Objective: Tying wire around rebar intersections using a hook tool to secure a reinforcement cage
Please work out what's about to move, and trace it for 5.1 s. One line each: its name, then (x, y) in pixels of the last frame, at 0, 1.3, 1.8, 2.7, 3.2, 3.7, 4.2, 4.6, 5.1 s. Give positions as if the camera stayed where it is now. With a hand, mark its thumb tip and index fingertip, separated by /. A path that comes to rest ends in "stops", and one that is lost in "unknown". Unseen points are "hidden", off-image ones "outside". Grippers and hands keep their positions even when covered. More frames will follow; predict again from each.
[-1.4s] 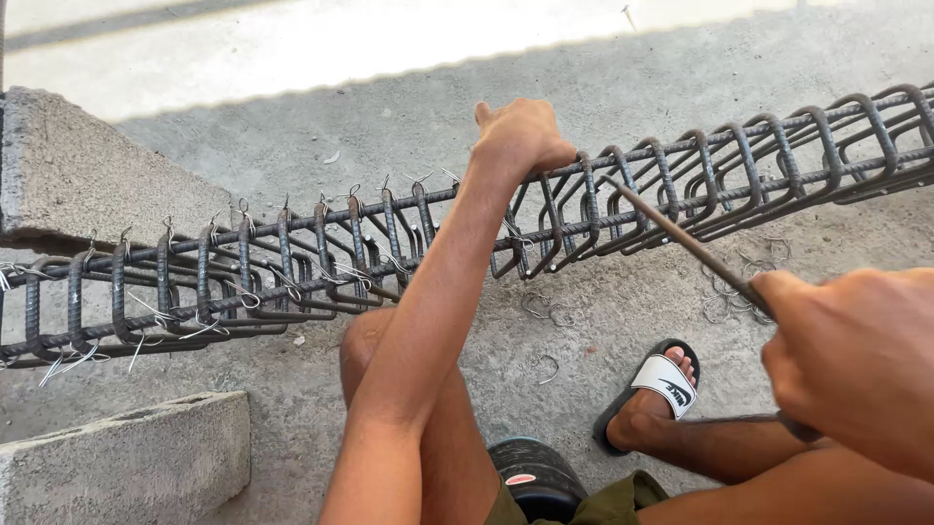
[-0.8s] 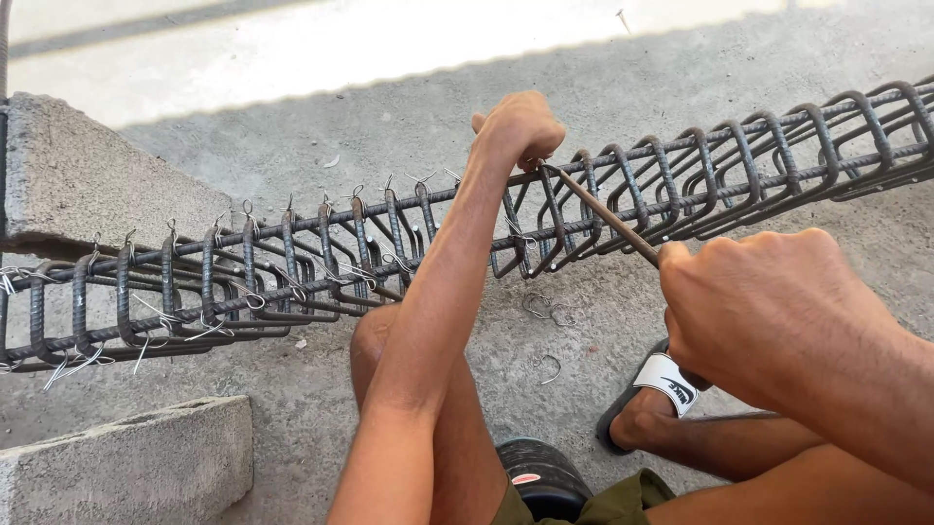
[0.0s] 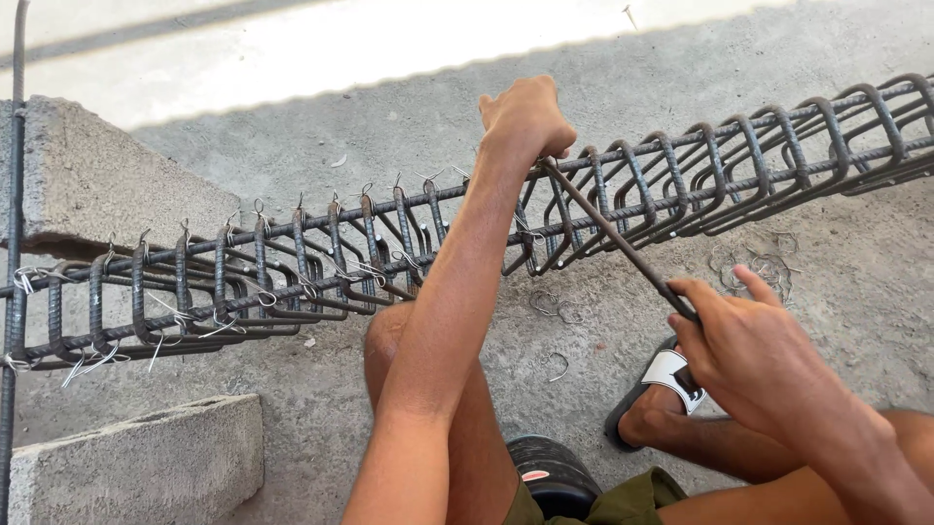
metal hook tool with T-handle: (625, 248) (624, 258) (611, 261) (650, 319) (686, 315) (676, 311) (677, 314) (714, 216) (614, 171)
left hand: (555, 145)/(553, 132) (546, 134)/(541, 147) (546, 145)/(544, 144) (599, 172)/(542, 157) (548, 156)/(550, 152) (541, 157)/(551, 159) (539, 157)/(544, 162) (557, 144)/(541, 157) (547, 151)/(524, 169)
right hand: (678, 327)/(676, 290) (697, 356)/(646, 320) (705, 346)/(645, 330) (761, 425)/(696, 386) (784, 389)/(752, 375) (764, 370)/(745, 348) (774, 372)/(744, 358) (808, 297)/(762, 260) (647, 234)/(650, 234)

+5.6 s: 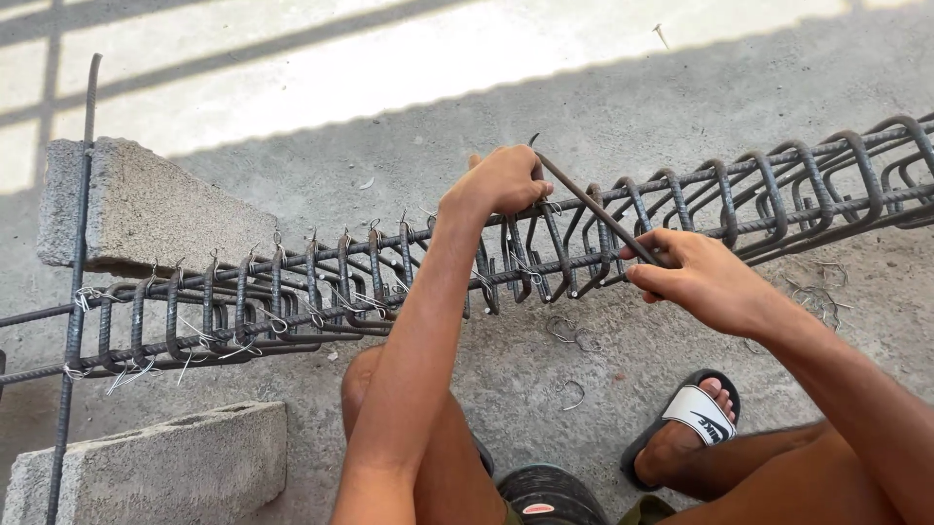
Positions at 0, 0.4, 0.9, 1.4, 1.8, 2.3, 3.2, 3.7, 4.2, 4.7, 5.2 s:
metal hook tool with T-handle: (598, 213) (579, 241) (584, 239) (560, 248) (555, 252) (580, 218) (553, 250) (556, 251) (586, 228) (587, 202) (613, 181)
left hand: (552, 186)/(535, 199) (544, 189)/(540, 197) (547, 189)/(542, 197) (497, 119)/(491, 127) (499, 128)/(492, 135) (527, 137)/(516, 143) (498, 134)/(493, 136) (498, 135)/(489, 138) (500, 141)/(494, 146) (558, 146)/(539, 159) (569, 194)/(551, 176)
right hand: (636, 276)/(627, 266) (568, 361)/(583, 318) (560, 365)/(582, 319) (556, 378)/(573, 330) (544, 366)/(566, 331) (556, 337)/(578, 299) (546, 352)/(553, 323) (544, 358)/(554, 324) (593, 300)/(586, 285) (585, 314)/(600, 282) (610, 306)/(626, 265)

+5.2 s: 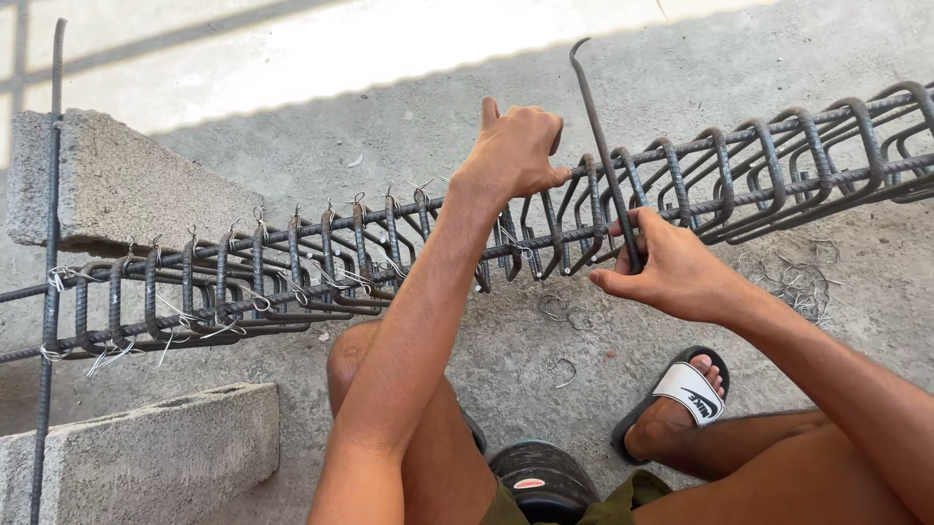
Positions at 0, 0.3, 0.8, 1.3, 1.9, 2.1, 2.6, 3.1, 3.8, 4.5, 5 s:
metal hook tool with T-handle: (606, 157) (659, 147) (704, 164) (686, 141) (675, 137) (683, 152) (660, 162) (660, 168) (660, 181) stops
piece of thin tie wire: (579, 318) (579, 318) hidden hidden hidden hidden hidden hidden (588, 351) (618, 223) (635, 212)
left hand: (561, 172)/(542, 154) (655, 282)/(607, 284) (559, 364)/(553, 345) (573, 342)/(578, 334) (562, 333)/(570, 325) (555, 339)/(563, 327) (562, 322)/(564, 324) (581, 333)/(576, 325) (600, 340)/(591, 341) (627, 240)/(625, 245) (641, 230)/(630, 249)
right hand: (602, 285)/(618, 244) (626, 282)/(659, 238) (684, 290)/(721, 263) (676, 281)/(717, 254) (669, 286)/(706, 260) (666, 287)/(700, 257) (644, 301)/(677, 260) (633, 297)/(679, 266) (618, 276)/(677, 248) (645, 253)/(622, 273) (632, 227)/(642, 178)

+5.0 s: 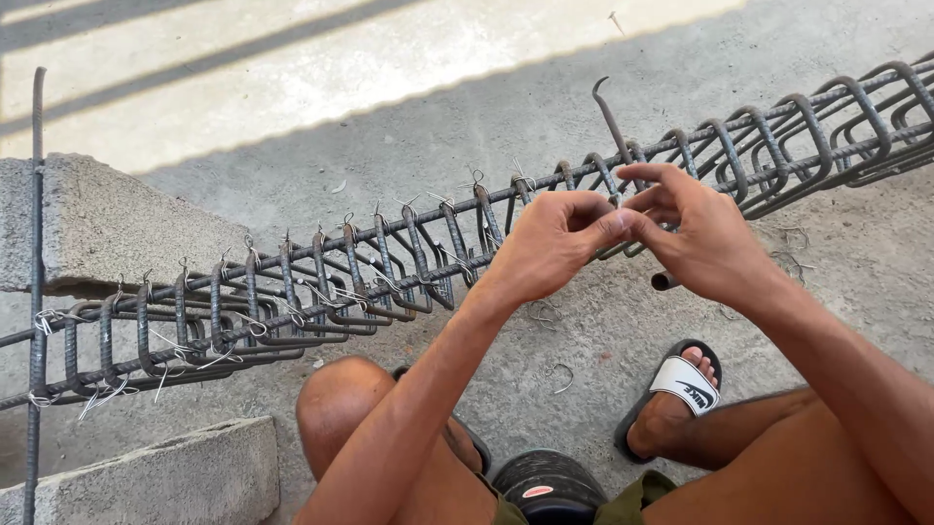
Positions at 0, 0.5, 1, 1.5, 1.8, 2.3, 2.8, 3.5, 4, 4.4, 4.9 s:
piece of thin tie wire: (619, 207) (598, 201) (622, 206) (627, 226) (616, 271) (626, 357) (626, 342) (616, 361) (595, 318) (588, 297) (593, 262)
left hand: (626, 222)/(617, 242) (580, 178)/(595, 200) (609, 194)/(613, 234) (604, 208)/(607, 248) (602, 258)/(593, 306) (621, 362)/(574, 385) (621, 338)/(573, 369) (607, 359)/(563, 387) (588, 314)/(552, 352) (578, 266)/(571, 325) (577, 245)/(580, 259)
right hand: (617, 221)/(622, 175) (601, 227)/(602, 218) (640, 230)/(620, 242) (641, 216)/(653, 282) (627, 260)/(638, 328) (637, 365)/(689, 384) (635, 346)/(693, 370) (632, 360)/(684, 371) (614, 333)/(607, 327) (644, 319)/(620, 316) (618, 295)/(613, 278)

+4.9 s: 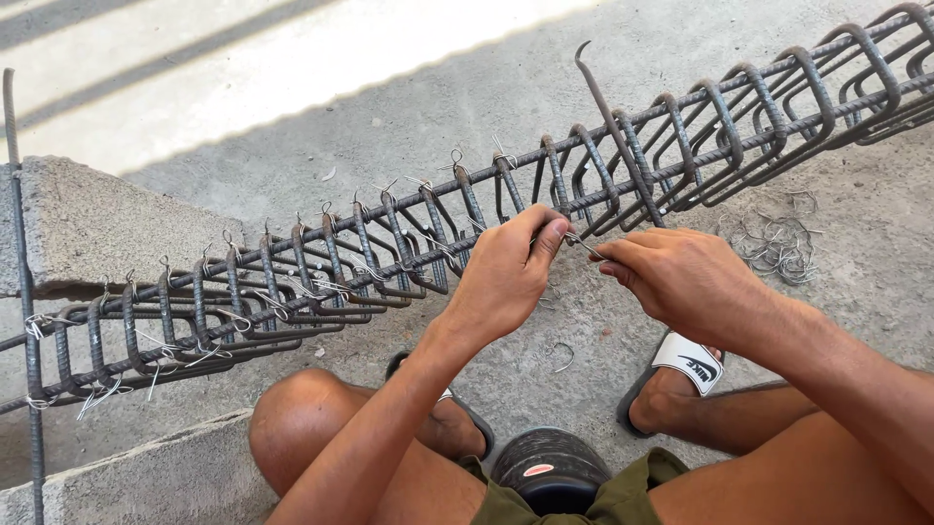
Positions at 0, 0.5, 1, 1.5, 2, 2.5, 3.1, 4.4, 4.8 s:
piece of thin tie wire: (581, 242) (588, 225) (593, 251) (584, 254) (573, 259) (568, 256) (573, 241) (562, 196) (587, 214)
left hand: (562, 225)/(567, 240) (571, 222)/(558, 214) (589, 231)/(563, 248) (586, 214)/(559, 257) (570, 205)/(542, 273) (564, 194)/(566, 267) (551, 194)/(553, 256) (533, 173)/(556, 229) (572, 184)/(563, 245)
right hand: (610, 275)/(604, 258) (626, 257)/(612, 257) (592, 270)/(595, 270) (576, 266)/(599, 292) (587, 296)/(598, 313) (586, 282)/(604, 306) (574, 240)/(609, 273) (561, 190)/(589, 196) (614, 229)/(596, 253)

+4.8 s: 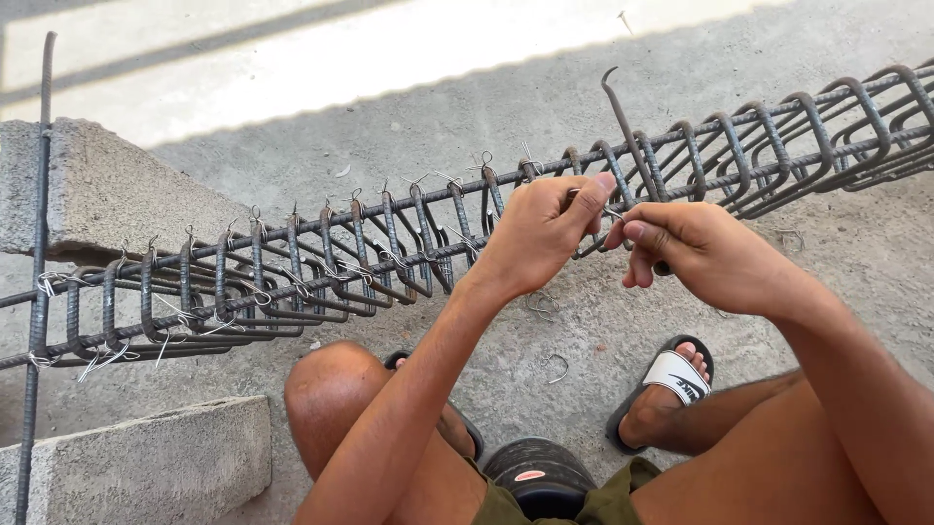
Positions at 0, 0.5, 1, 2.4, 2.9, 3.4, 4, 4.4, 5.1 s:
piece of thin tie wire: (610, 213) (608, 211) (612, 244) (603, 192) (606, 180) (615, 174) (599, 248) (590, 280) (609, 260)
left hand: (603, 180)/(586, 241) (595, 174)/(599, 216) (600, 215)/(605, 211) (550, 152)/(580, 199) (552, 153)/(589, 196) (565, 156)/(596, 205) (533, 175)/(499, 226) (510, 190)/(484, 220) (541, 209)/(531, 211)
right hand: (634, 230)/(614, 253) (629, 232)/(603, 248) (611, 248)/(599, 291) (646, 200)/(652, 208) (650, 181)/(660, 189) (657, 159)/(684, 185) (643, 282)/(637, 287) (627, 318)/(627, 335) (642, 295)/(659, 302)

